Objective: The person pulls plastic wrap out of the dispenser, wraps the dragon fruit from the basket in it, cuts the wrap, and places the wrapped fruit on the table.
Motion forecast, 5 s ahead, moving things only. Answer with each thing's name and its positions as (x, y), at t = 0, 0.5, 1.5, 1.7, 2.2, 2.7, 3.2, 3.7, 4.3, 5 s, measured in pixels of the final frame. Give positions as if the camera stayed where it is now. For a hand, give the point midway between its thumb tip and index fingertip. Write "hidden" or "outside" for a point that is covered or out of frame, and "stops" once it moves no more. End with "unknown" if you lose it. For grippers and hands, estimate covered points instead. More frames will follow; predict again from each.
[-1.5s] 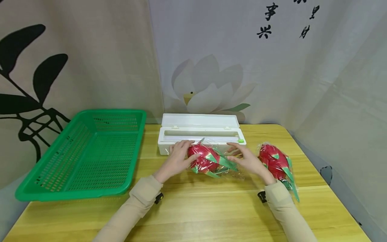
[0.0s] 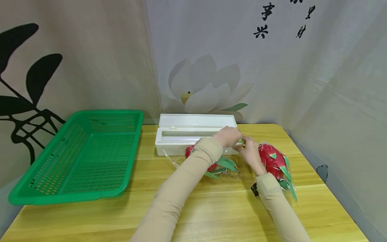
left hand: (236, 142) (235, 145) (219, 141) (208, 140) (201, 140) (202, 138) (184, 141) (178, 142) (163, 136) (165, 133)

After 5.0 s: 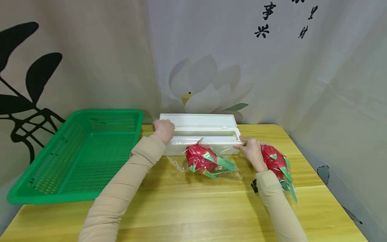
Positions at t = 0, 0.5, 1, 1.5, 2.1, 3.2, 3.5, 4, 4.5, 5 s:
red dragon fruit with green leaves: (205, 159) (205, 159) (205, 159) (205, 159) (206, 158) (203, 173) stops
clear plastic wrap sheet: (209, 160) (209, 160) (209, 160) (209, 158) (210, 160) (206, 173) stops
left hand: (165, 133) (161, 141) (166, 144) (170, 146) (187, 154) (185, 162) (183, 163) (182, 173) (181, 171) (183, 167)
right hand: (234, 140) (233, 140) (231, 144) (230, 145) (221, 161) (217, 168) (216, 167) (229, 169) (230, 171) (221, 166)

